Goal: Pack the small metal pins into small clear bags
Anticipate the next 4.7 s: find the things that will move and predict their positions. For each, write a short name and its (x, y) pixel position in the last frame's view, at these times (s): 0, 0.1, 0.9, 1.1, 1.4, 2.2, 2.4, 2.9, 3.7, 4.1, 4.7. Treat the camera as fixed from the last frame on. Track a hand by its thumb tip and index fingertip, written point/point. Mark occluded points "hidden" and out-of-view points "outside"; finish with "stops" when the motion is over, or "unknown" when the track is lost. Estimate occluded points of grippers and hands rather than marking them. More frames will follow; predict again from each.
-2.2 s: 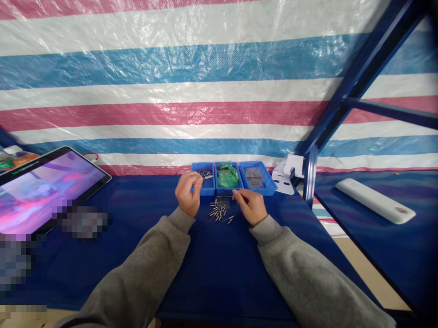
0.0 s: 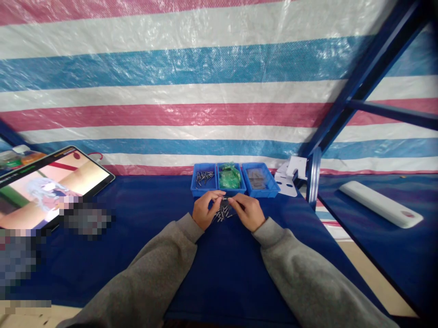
small metal pin: hidden hidden hidden hidden hidden (231, 216) (229, 215) (227, 199) (227, 198) (228, 197) (225, 203)
left hand: (220, 200)/(221, 202) (218, 199)/(220, 201) (220, 200)/(224, 200) (219, 201)/(223, 198) (222, 202)/(224, 198) (208, 190)/(216, 182) (217, 201)/(225, 199) (224, 203)/(225, 202) (219, 199)/(221, 198) (221, 201)/(226, 195) (227, 206)/(225, 197)
right hand: (231, 201)/(230, 206) (233, 199)/(231, 205) (236, 197)/(231, 191) (233, 201)/(228, 195) (233, 201)/(230, 203) (237, 216)/(235, 214) (236, 213)/(235, 215) (232, 200)/(230, 202) (232, 199)/(229, 204) (234, 198)/(231, 203) (231, 201)/(228, 204)

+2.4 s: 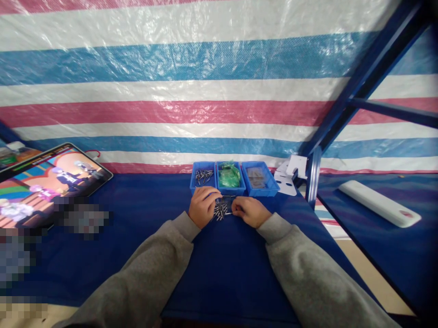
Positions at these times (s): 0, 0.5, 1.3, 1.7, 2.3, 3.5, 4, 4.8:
small metal pin: (229, 213) (227, 198) (226, 196) (227, 195) (225, 201) hidden hidden hidden
left hand: (216, 199)/(224, 198) (223, 201)/(225, 200) (218, 197)/(220, 196) (220, 199)/(225, 194) (226, 204)/(225, 195) (208, 186)/(216, 183) (215, 199)/(222, 202) (212, 196)/(218, 198)
right hand: (236, 212)/(234, 213) (232, 199)/(230, 200) (232, 198)/(229, 202) (234, 196)/(231, 201) (231, 200)/(228, 202) (233, 197)/(231, 199) (236, 203)/(234, 203) (235, 202)/(231, 198)

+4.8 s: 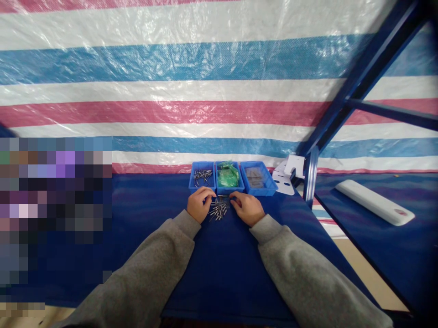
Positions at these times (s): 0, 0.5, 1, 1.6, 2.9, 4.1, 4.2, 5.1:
left hand: (211, 195)/(217, 198) (212, 196)/(218, 198) (220, 200)/(222, 201) (219, 198)/(219, 199) (220, 197)/(219, 195) (220, 198)/(219, 195) (220, 198)/(219, 193) (198, 174)/(206, 169)

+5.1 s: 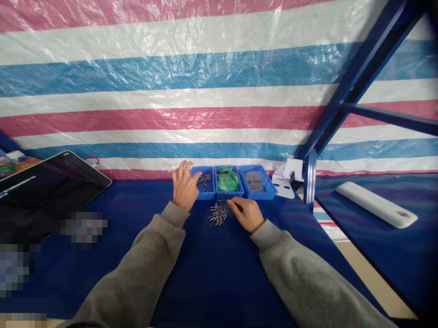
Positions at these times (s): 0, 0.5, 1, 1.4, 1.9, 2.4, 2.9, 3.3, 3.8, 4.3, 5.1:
small metal pin: hidden hidden hidden hidden (226, 211) (223, 203) (223, 202) (224, 199) (225, 198) (224, 202) (221, 203)
left hand: (197, 179)/(205, 174) (207, 202)/(216, 202) (209, 204)/(217, 206) (209, 204)/(217, 207) (209, 204)/(217, 207) (220, 206)/(222, 202) (219, 202)/(219, 207) (216, 200)/(221, 198) (216, 200)/(221, 199) (220, 202)/(220, 207) (218, 202)/(219, 204)
right hand: (229, 202)/(229, 208) (231, 205)/(226, 199) (230, 205)/(226, 200) (231, 207)/(225, 204) (233, 210)/(231, 211) (229, 202)/(229, 203) (228, 203)/(226, 205) (229, 201)/(228, 206) (231, 201)/(227, 200) (230, 203)/(225, 204) (226, 205)/(225, 208)

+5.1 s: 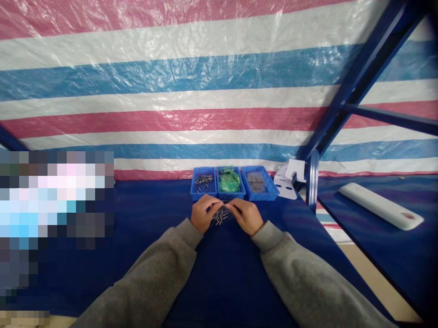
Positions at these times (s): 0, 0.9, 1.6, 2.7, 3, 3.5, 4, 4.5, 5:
small metal pin: (224, 204) (223, 206) (225, 204) (224, 204) (223, 205) (206, 171) hidden hidden hidden
left hand: (220, 203)/(222, 205) (222, 206)/(221, 200) (221, 205)/(223, 204) (220, 203)/(223, 204) (220, 204)/(224, 204) (201, 174)/(205, 168) (212, 199)/(219, 200) (223, 207)/(225, 203) (221, 204)/(224, 203)
right hand: (229, 206)/(227, 210) (229, 207)/(225, 208) (229, 206)/(226, 209) (230, 206)/(227, 204) (229, 208)/(226, 210) (233, 202)/(232, 209) (236, 213)/(232, 213) (234, 205)/(231, 207) (232, 204)/(227, 204)

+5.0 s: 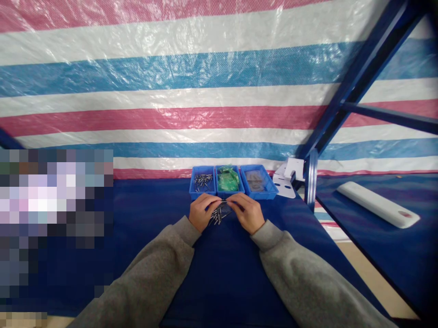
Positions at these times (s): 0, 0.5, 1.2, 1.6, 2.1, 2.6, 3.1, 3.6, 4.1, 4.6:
small metal pin: (224, 201) (224, 199) (226, 198) (222, 204) (208, 171) hidden hidden hidden hidden hidden
left hand: (220, 202)/(223, 201) (218, 201)/(218, 201) (217, 201)/(223, 198) (220, 203)/(222, 197) (205, 178)/(209, 178) (214, 201)/(223, 200) (210, 201)/(217, 204) (221, 206)/(223, 201) stops
right hand: (231, 202)/(226, 202) (232, 202)/(227, 201) (233, 201)/(228, 200) (229, 205)/(225, 205) (233, 200)/(230, 202) (230, 206)/(226, 203) (233, 212)/(231, 212) (233, 204)/(230, 206) (229, 204)/(225, 205) (230, 203)/(226, 205)

